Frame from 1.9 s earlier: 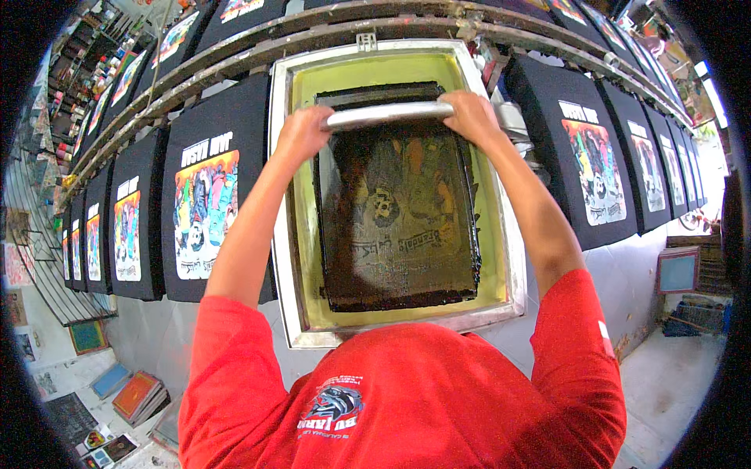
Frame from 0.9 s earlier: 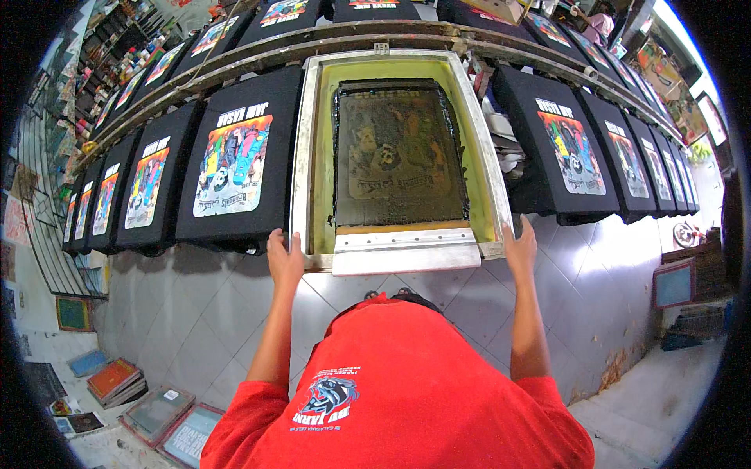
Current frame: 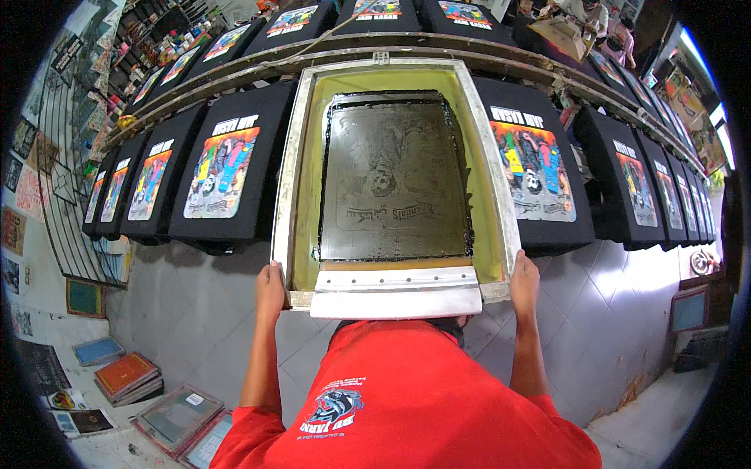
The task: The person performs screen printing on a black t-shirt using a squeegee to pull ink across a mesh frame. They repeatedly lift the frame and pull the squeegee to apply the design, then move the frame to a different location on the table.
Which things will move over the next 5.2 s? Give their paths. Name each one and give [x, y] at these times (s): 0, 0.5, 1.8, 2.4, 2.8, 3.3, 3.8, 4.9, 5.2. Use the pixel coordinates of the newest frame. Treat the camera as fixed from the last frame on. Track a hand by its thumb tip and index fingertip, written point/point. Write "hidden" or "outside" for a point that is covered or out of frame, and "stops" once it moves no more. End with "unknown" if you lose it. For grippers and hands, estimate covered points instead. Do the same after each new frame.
aluminium screen printing frame with yellow mesh: [394, 176] [364, 168] [368, 174] stops
metal-handled squeegee: [397, 292] [360, 269] [362, 272] [364, 142] [366, 114] [355, 225] [359, 260] [359, 270] [360, 252]
left hand: [273, 262]/[280, 271] [251, 236]/[257, 248] [309, 293]/[311, 268] [300, 155]/[310, 141] [322, 120]/[324, 114] [299, 231]/[305, 219] [291, 265]/[302, 247] [295, 268]/[305, 252] [296, 257]/[306, 240]
right hand: [522, 252]/[515, 259] [487, 239]/[481, 252] [415, 297]/[414, 269] [420, 152]/[412, 132] [411, 121]/[414, 113] [410, 236]/[415, 224] [421, 274]/[418, 259] [417, 282]/[413, 260] [420, 268]/[416, 247]

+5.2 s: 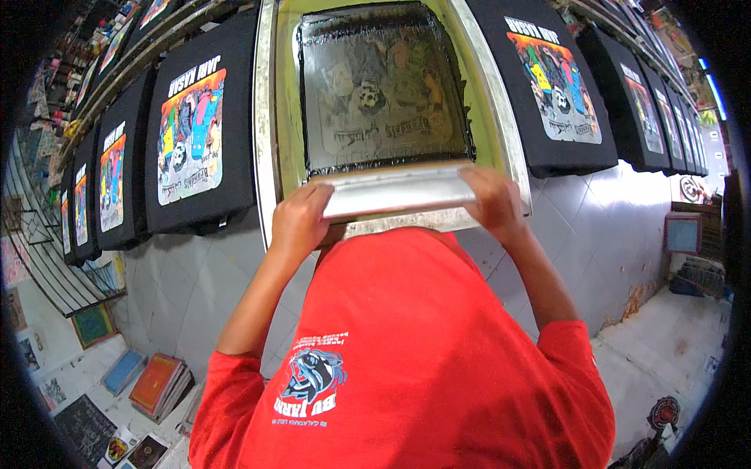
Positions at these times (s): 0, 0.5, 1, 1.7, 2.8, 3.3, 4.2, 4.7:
aluminium screen printing frame with yellow mesh: [383, 91] [383, 91] [383, 91] [383, 91] [383, 87] [293, 117] [217, 133] [226, 132]
metal-handled squeegee: [397, 192] [392, 156] [379, 70] [370, 14] [403, 203] [297, 254] [207, 238] [217, 236]
left hand: [319, 216]/[329, 192] [320, 176]/[328, 156] [312, 87]/[321, 73] [309, 30]/[312, 20] [270, 199]/[272, 207] [187, 245]/[198, 253] [142, 234]/[152, 240] [148, 231]/[158, 237]
right hand: [469, 203]/[463, 179] [467, 160]/[456, 138] [446, 79]/[434, 56] [431, 21]/[427, 11] [521, 169]/[518, 176] [450, 206]/[451, 212] [303, 195]/[319, 204] [310, 193]/[326, 198]

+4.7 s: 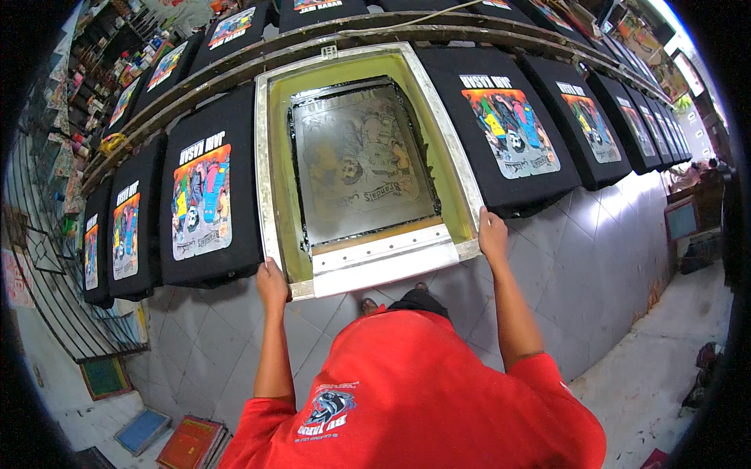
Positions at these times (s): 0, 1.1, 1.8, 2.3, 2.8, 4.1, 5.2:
metal-handled squeegee: [384, 256] [377, 251] [346, 113] [344, 106] [374, 226] [378, 258] [375, 261]
left hand: [267, 257]/[272, 267] [269, 270]/[274, 271] [293, 135]/[300, 120] [298, 125]/[301, 114] [317, 246]/[316, 232] [327, 279]/[328, 261] [322, 288]/[327, 266]
right hand: [484, 208]/[484, 215] [439, 255]/[432, 235] [403, 115]/[395, 100] [391, 108]/[393, 96] [431, 222]/[431, 210] [442, 258]/[433, 234] [436, 255]/[432, 241]

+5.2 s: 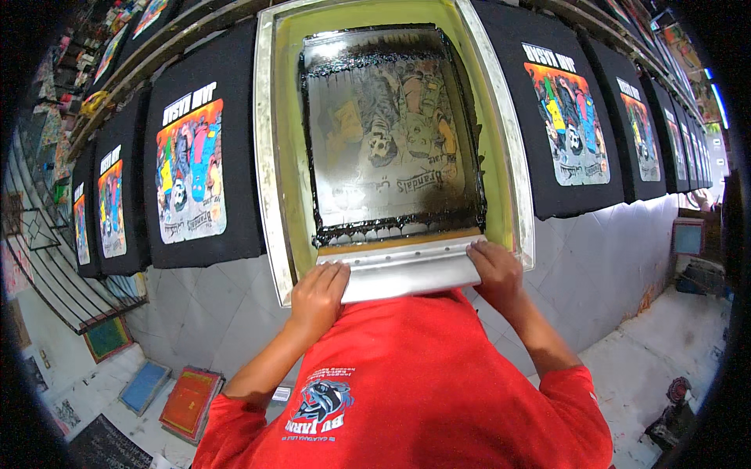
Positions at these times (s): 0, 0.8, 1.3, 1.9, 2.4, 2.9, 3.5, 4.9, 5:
aluminium screen printing frame with yellow mesh: [390, 131] [390, 131] [390, 131] [390, 131] [390, 131] [390, 131] [381, 126] [211, 163] [212, 162]
metal-handled squeegee: [404, 267] [406, 257] [400, 184] [376, 45] [397, 89] [412, 265] [407, 248] [216, 273] [217, 273]
left hand: [338, 291]/[345, 268] [333, 278]/[343, 257] [329, 203]/[337, 184] [314, 63]/[318, 51] [310, 113]/[321, 92] [361, 294]/[359, 268] [274, 245]/[276, 252] [148, 265]/[158, 270] [148, 265]/[158, 270]
right hand: [472, 266]/[472, 250] [476, 254]/[473, 238] [474, 180]/[464, 163] [435, 49]/[429, 35] [471, 103]/[463, 77] [466, 273]/[473, 248] [534, 208]/[530, 213] [317, 244]/[331, 250] [319, 243]/[332, 249]

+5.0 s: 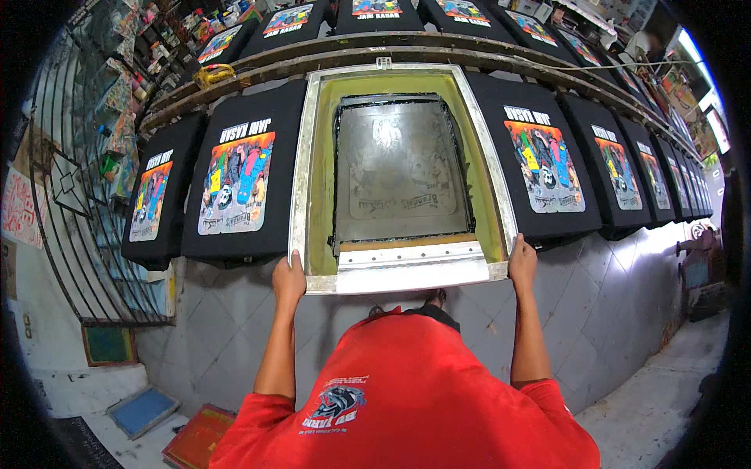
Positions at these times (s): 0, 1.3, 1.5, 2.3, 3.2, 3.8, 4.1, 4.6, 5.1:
metal-handled squeegee: [411, 264] [408, 270] [408, 270] [394, 119] [408, 220] [408, 269] [405, 235] [399, 136] [401, 111]
left hand: [294, 251]/[294, 263] [292, 260]/[294, 262] [298, 258]/[294, 258] [344, 131]/[352, 118] [353, 228]/[355, 215] [348, 280]/[359, 260] [347, 247]/[358, 228] [349, 147]/[359, 132] [354, 120]/[360, 110]
right hand: [519, 235]/[514, 247] [459, 290]/[459, 268] [461, 289]/[463, 264] [447, 129]/[441, 111] [463, 225]/[464, 213] [462, 280]/[460, 255] [459, 247]/[454, 222] [444, 142]/[440, 128] [445, 117]/[442, 106]

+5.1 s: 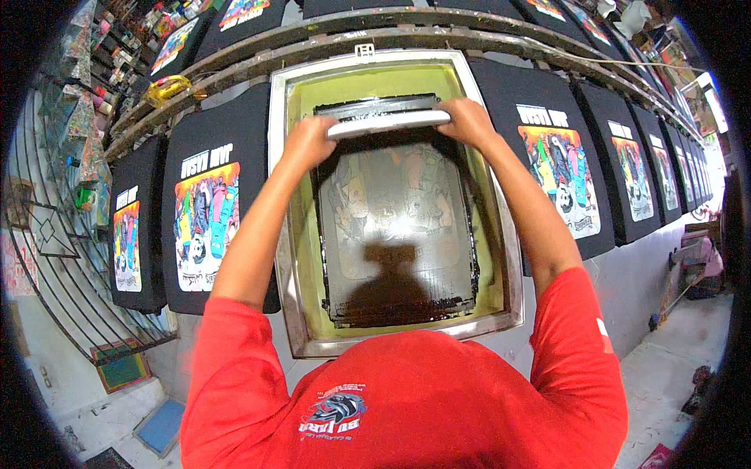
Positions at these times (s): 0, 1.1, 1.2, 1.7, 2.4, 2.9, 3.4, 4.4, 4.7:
aluminium screen printing frame with yellow mesh: [393, 202] [390, 187] [385, 190] [243, 235] [220, 227] [217, 230] [215, 238] stops
metal-handled squeegee: [388, 123] [408, 304] [407, 309] [258, 347] [232, 324] [231, 326] [218, 335] [197, 181] [190, 275]
left hand: [329, 141]/[335, 127] [288, 304]/[296, 307] [281, 307]/[288, 313] [178, 331]/[191, 336] [164, 306]/[175, 313] [168, 309]/[170, 308] [196, 348]/[191, 333] [170, 202]/[171, 189] [163, 288]/[164, 273]
right hand: [445, 127]/[440, 112] [516, 265]/[516, 266] [525, 268]/[524, 270] [369, 324]/[376, 321] [327, 305]/[340, 307] [320, 310]/[336, 301] [261, 352]/[250, 331] [241, 173]/[239, 162] [235, 281]/[234, 267]

